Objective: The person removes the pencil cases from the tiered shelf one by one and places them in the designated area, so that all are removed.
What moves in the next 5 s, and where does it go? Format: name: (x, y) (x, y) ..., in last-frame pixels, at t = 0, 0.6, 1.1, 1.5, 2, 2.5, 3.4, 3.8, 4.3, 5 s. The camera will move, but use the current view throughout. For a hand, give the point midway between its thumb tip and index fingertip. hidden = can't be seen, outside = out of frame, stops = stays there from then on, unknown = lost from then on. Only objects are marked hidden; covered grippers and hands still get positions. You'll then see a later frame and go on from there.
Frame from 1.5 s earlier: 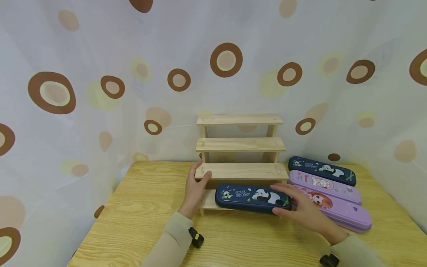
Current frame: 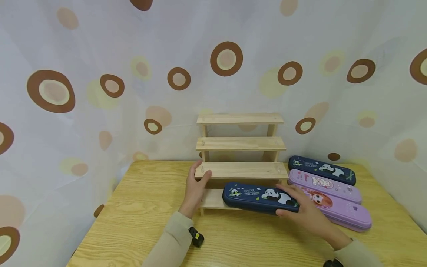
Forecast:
dark blue panda pencil case: (261, 198) (279, 201) (299, 206) (313, 210) (331, 218) (346, 228) (338, 229) (338, 230) stops
right hand: (277, 194) (296, 197) (316, 202) (331, 206) (349, 214) (363, 222) (356, 224) (354, 230) (355, 233) (345, 217)

